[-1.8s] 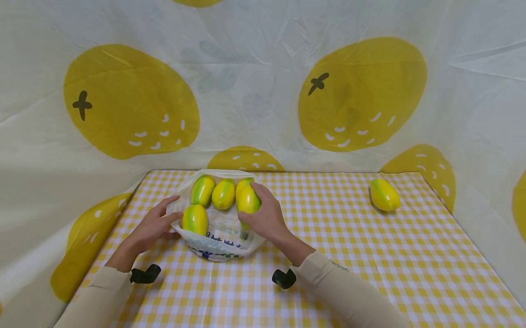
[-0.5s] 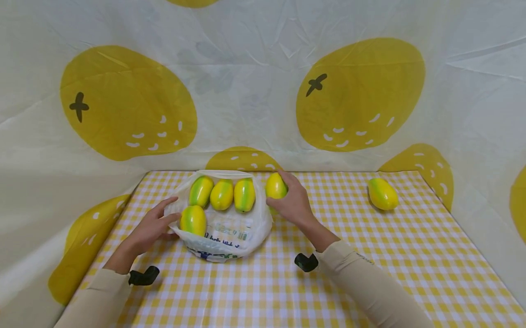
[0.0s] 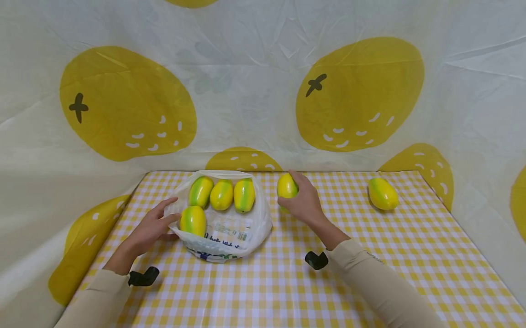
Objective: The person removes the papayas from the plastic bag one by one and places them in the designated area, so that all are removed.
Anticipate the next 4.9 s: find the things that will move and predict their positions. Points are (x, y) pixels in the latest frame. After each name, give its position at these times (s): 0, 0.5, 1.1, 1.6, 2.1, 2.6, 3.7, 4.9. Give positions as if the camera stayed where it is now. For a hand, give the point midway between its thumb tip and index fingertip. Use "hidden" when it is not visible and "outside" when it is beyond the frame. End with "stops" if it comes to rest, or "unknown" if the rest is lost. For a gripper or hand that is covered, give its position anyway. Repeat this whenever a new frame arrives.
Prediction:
yellow-green papaya: (288, 189) (297, 187) (308, 187) (315, 185) (321, 184) (329, 182) (338, 184) (342, 186)
right hand: (290, 184) (300, 183) (310, 182) (318, 181) (325, 180) (332, 177) (341, 178) (344, 179)

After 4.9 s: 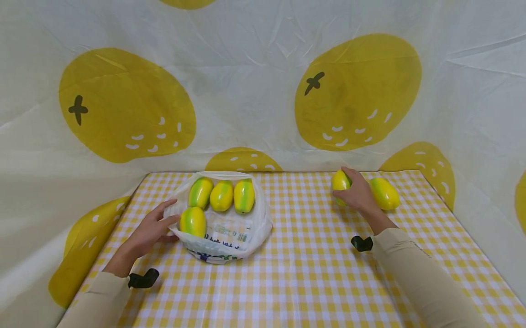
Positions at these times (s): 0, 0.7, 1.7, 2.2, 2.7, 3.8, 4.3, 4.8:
yellow-green papaya: (342, 186) (344, 189) (347, 192) stops
right hand: (345, 179) (346, 181) (349, 183) (347, 177) (334, 174) (307, 180) (295, 184) (282, 188)

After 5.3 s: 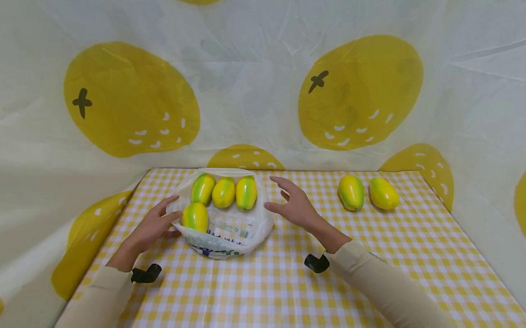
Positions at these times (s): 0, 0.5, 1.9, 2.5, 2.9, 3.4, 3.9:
right hand: (272, 191) (261, 194) (220, 211) (202, 210) (196, 210) stops

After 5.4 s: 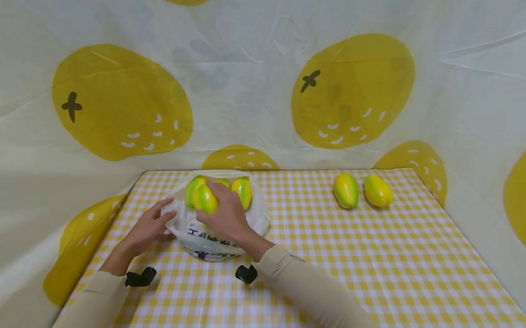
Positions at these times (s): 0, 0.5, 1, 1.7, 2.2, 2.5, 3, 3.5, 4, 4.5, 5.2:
yellow-green papaya: (206, 200) (224, 195) (243, 191) (267, 185) (278, 182) (282, 181) (289, 181) (295, 183) (300, 183) (306, 182) (312, 182)
right hand: (206, 196) (224, 189) (244, 184) (268, 178) (280, 176) (284, 175) (291, 175) (297, 175) (303, 175) (310, 175) (315, 174)

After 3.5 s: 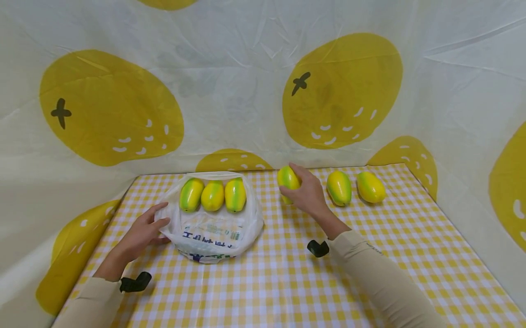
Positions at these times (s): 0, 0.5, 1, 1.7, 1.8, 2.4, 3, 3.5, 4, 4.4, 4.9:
yellow-green papaya: (288, 182) (294, 182) (300, 182) (305, 182) (304, 182) (304, 183) (304, 186) stops
right hand: (291, 175) (297, 175) (303, 174) (308, 173) (308, 174) (307, 174) stops

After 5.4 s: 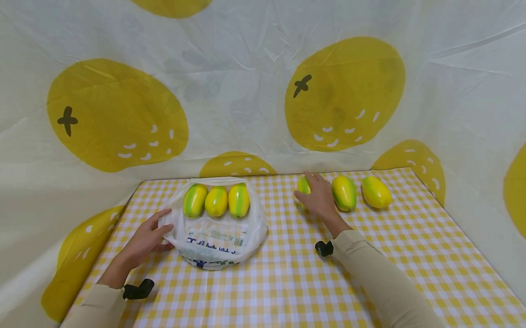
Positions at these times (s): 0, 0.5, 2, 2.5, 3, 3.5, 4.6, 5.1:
right hand: (306, 181) (302, 180) (265, 189) (252, 193) (238, 195) (231, 198) (237, 193) (239, 194)

